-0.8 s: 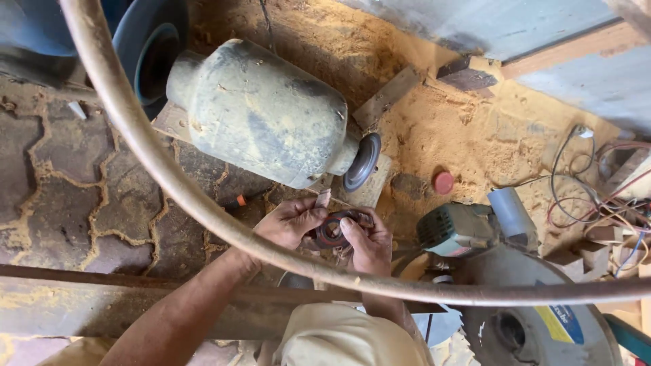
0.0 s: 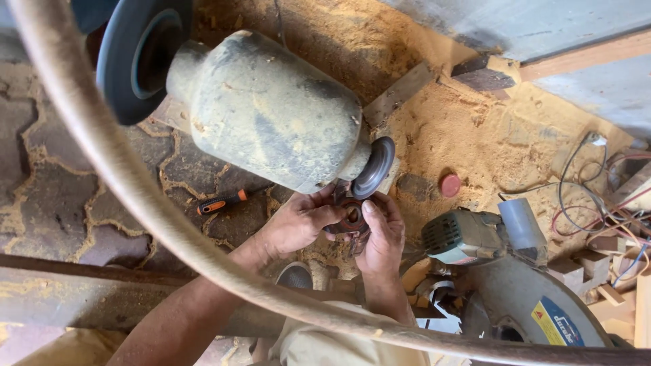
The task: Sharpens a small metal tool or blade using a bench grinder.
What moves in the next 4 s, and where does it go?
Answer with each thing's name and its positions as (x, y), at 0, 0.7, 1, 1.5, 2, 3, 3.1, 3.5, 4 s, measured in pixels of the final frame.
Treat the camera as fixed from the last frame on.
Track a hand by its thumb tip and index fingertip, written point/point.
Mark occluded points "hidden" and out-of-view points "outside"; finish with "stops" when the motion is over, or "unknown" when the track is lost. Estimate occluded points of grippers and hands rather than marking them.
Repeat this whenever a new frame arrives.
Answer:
left hand: (342, 210)/(354, 198) (341, 204)/(352, 195) (340, 203)/(350, 194) (341, 202)/(351, 194) (340, 208)/(350, 208) (340, 207)/(352, 201) (341, 207)/(353, 201) (341, 209)/(352, 208) (340, 214)/(350, 217)

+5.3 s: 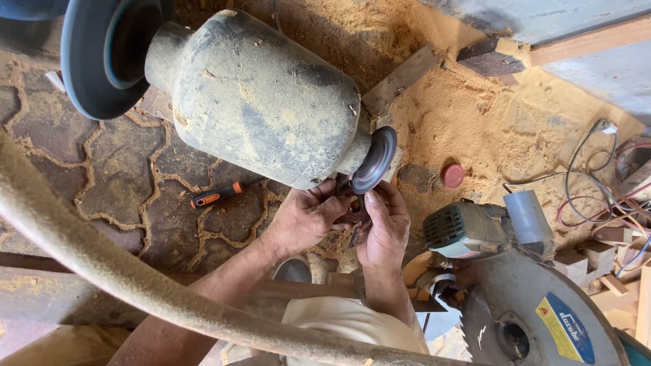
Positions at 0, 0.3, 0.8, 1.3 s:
left hand: (346, 198)/(358, 188) (347, 199)/(361, 190) (349, 204)/(362, 199) (350, 207)/(358, 214)

